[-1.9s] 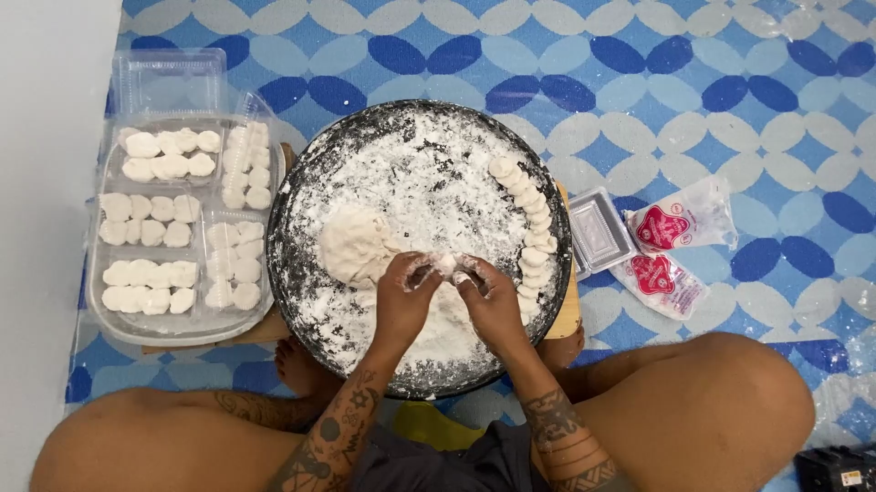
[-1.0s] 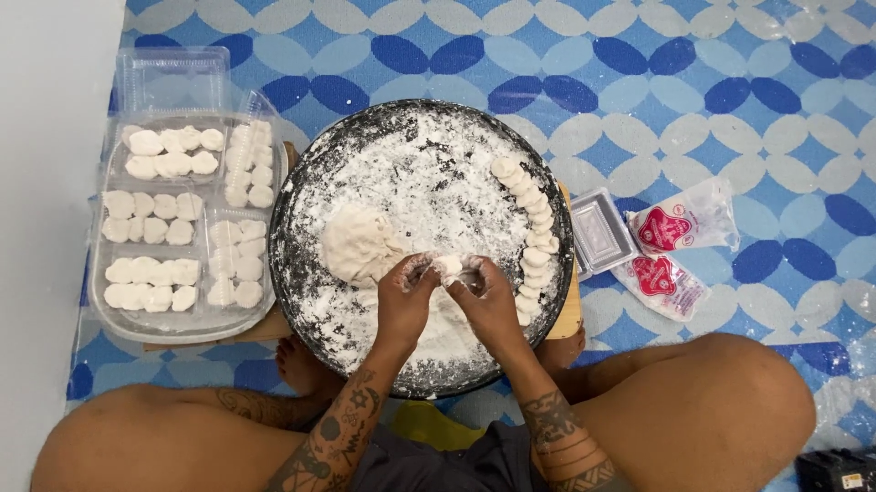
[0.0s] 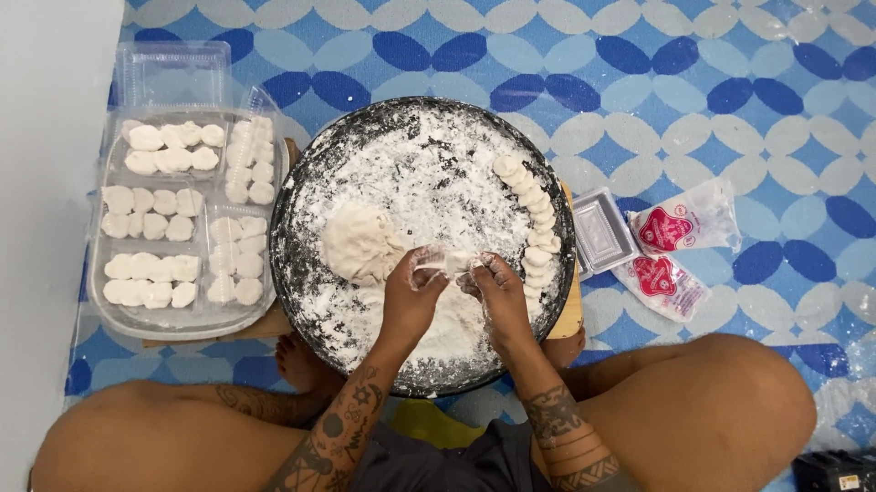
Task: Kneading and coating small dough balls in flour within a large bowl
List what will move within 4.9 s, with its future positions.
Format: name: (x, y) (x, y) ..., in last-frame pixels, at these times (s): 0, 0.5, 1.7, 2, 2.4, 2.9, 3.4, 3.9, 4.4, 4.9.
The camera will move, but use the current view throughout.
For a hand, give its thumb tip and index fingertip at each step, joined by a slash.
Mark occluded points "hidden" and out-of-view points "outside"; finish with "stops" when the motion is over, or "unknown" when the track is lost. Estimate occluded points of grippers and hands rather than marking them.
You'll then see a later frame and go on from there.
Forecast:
left hand: (442, 279)/(435, 251) (407, 262)/(402, 245) (395, 263)/(393, 246) (404, 263)/(403, 249) (434, 275)/(426, 249) (445, 273)/(440, 264) (437, 270)/(439, 261) (439, 271)/(440, 262) (434, 264)/(442, 254) (448, 277)/(441, 255)
right hand: (491, 272)/(484, 268) (469, 287)/(472, 277) (457, 262)/(464, 245) (458, 263)/(456, 254) (449, 262)/(445, 256) (464, 274)/(450, 273) (473, 284)/(468, 269) (454, 273)/(460, 266) (459, 282)/(467, 257) (467, 266)/(470, 253)

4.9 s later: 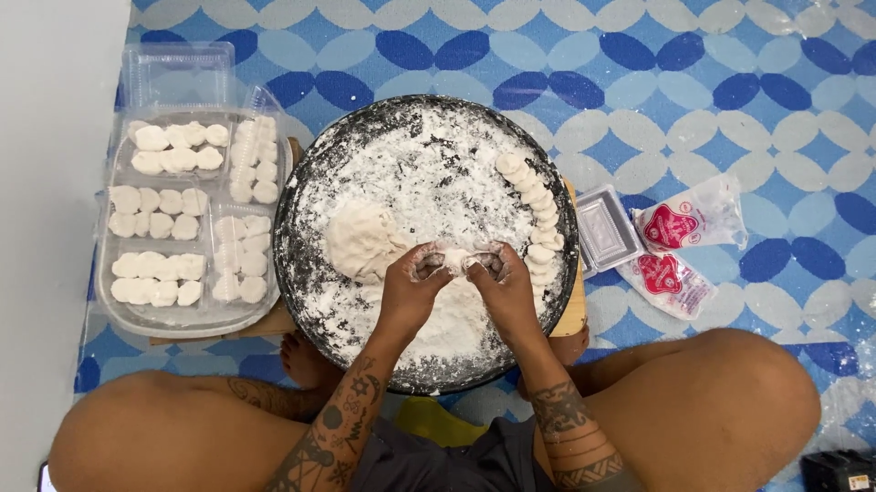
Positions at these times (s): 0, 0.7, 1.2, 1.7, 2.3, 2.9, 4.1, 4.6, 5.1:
small white dough piece: (456, 260) (452, 267) (458, 262) (483, 245) (490, 152) stops
small white dough piece: hidden hidden hidden hidden hidden hidden (468, 269) (437, 270) (402, 261)
left hand: (450, 275)/(444, 253) (442, 268)/(447, 266) (443, 265)/(445, 255) (418, 252)/(415, 236) (355, 250)/(341, 231) (372, 270)/(366, 244) (448, 284)/(451, 261) (417, 267)/(410, 247) (395, 269)/(389, 251)
right hand: (469, 263)/(472, 250) (457, 272)/(458, 257) (466, 275)/(465, 267) (486, 259)/(493, 257) (439, 236)/(445, 223) (388, 265)/(397, 249) (489, 278)/(494, 256) (450, 282)/(437, 267) (416, 280)/(415, 264)

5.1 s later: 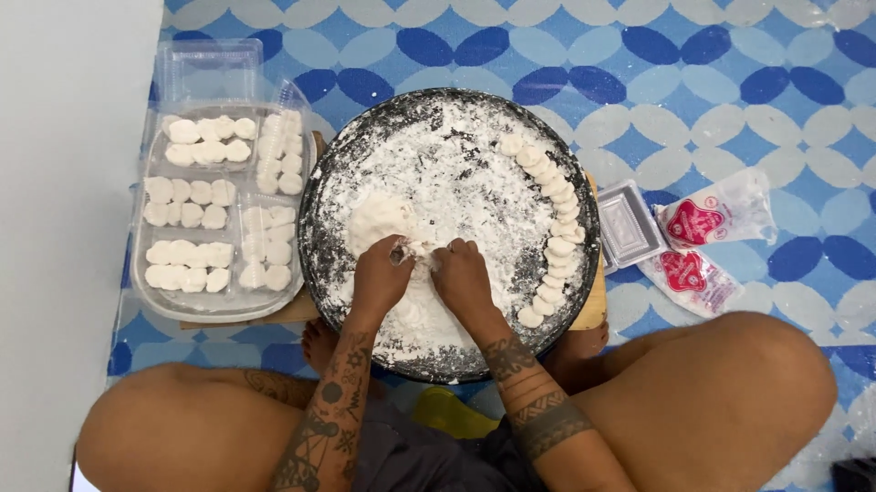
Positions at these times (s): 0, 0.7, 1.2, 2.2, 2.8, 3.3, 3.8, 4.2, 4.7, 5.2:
small white dough piece: (423, 253) (469, 243) (471, 253) (462, 246) (472, 251) (463, 254) (467, 252) (460, 245) (454, 251) (474, 249)
left hand: (416, 260)/(410, 242) (403, 250)/(398, 238) (456, 262)/(450, 223) (457, 263)/(447, 240) (461, 270)/(455, 245) (447, 258)/(446, 246) (452, 268)/(460, 250) (446, 255)/(454, 244) (457, 256)/(435, 241) (456, 271)/(464, 245)
right hand: (436, 272)/(436, 256) (488, 257)/(481, 250) (497, 256)/(497, 242) (474, 252)/(471, 245) (482, 250)/(486, 233) (474, 263)/(467, 246) (473, 255)/(473, 250) (469, 255)/(471, 243) (464, 257)/(457, 246) (482, 256)/(488, 227)

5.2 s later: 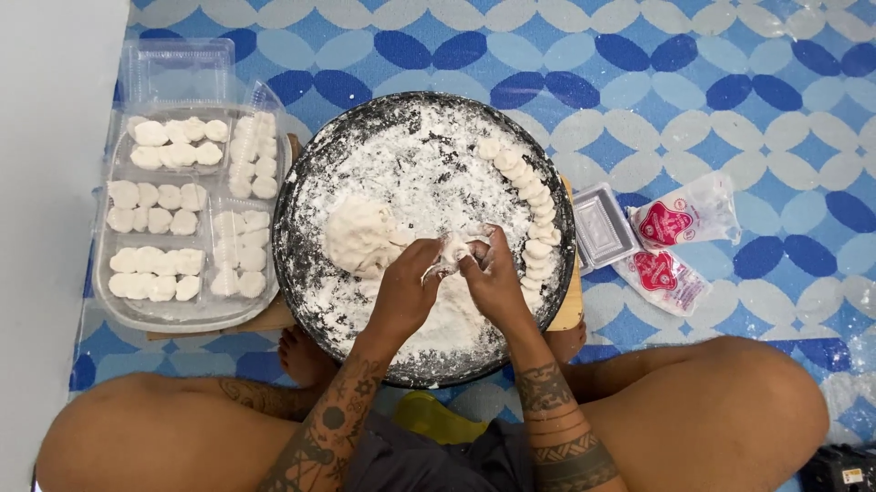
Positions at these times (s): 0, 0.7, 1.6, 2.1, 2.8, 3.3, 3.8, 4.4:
left hand: (437, 273)/(445, 246) (431, 263)/(428, 253) (428, 260)/(438, 248) (424, 254)/(416, 245) (446, 272)/(448, 255) (442, 271)/(439, 248) (442, 262)/(440, 249) (427, 259)/(441, 262)
right hand: (463, 258)/(468, 229) (464, 267)/(453, 256) (454, 254)/(446, 250) (449, 260)/(441, 251) (455, 259)/(468, 233) (461, 253)/(458, 244) (447, 254)/(444, 249) (448, 255)/(448, 250)

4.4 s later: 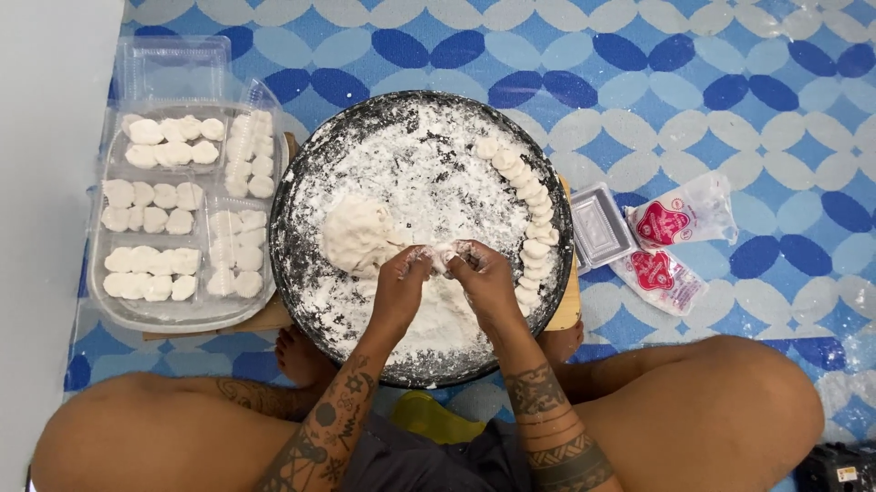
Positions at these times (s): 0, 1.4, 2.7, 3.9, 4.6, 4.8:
small white dough piece: (441, 254) (436, 248) (440, 253) (437, 256) (473, 220) (498, 163)
left hand: (424, 261)/(438, 263) (424, 252)/(427, 245) (433, 254)/(437, 252) (424, 251)/(434, 255) (410, 242)/(412, 235) (381, 226)/(384, 220)
right hand: (445, 257)/(445, 252) (438, 273)/(444, 234) (443, 258)/(438, 262) (440, 263)/(440, 270) (465, 232)/(474, 225) (491, 175)/(498, 165)

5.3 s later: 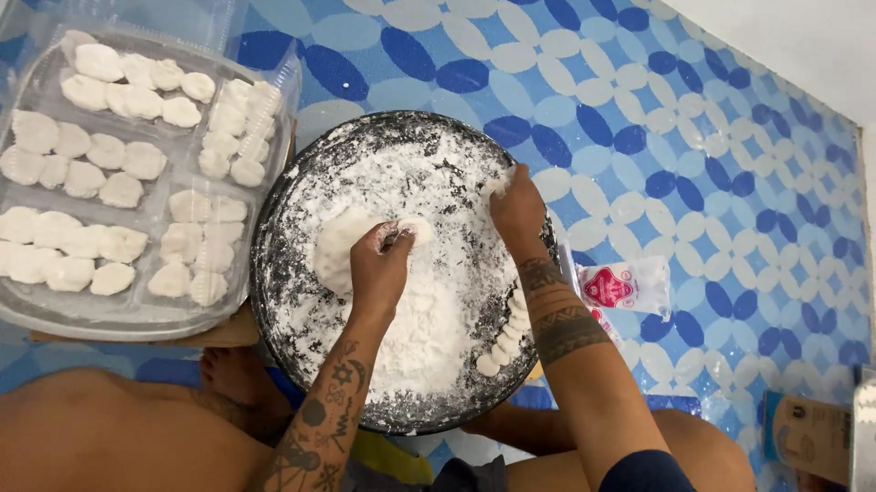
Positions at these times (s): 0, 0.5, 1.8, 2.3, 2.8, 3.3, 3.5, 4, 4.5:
small white dough piece: hidden hidden hidden hidden (416, 277) (522, 311) (544, 314) (492, 315) (502, 305)
left hand: (409, 237)/(409, 229) (416, 232)/(420, 227) (375, 250)/(358, 226) (378, 282)/(378, 244) (372, 274)/(372, 252) (383, 273)/(376, 251) (409, 286)/(394, 248) (483, 326)/(484, 303) (481, 312)/(483, 287)
right hand: (494, 194)/(514, 176) (511, 204)/(512, 192) (451, 231)/(459, 221) (381, 279)/(391, 259) (414, 294)/(429, 291) (530, 331)/(515, 321) (553, 336)/(547, 307) (503, 342)/(506, 303) (503, 322)/(497, 299)

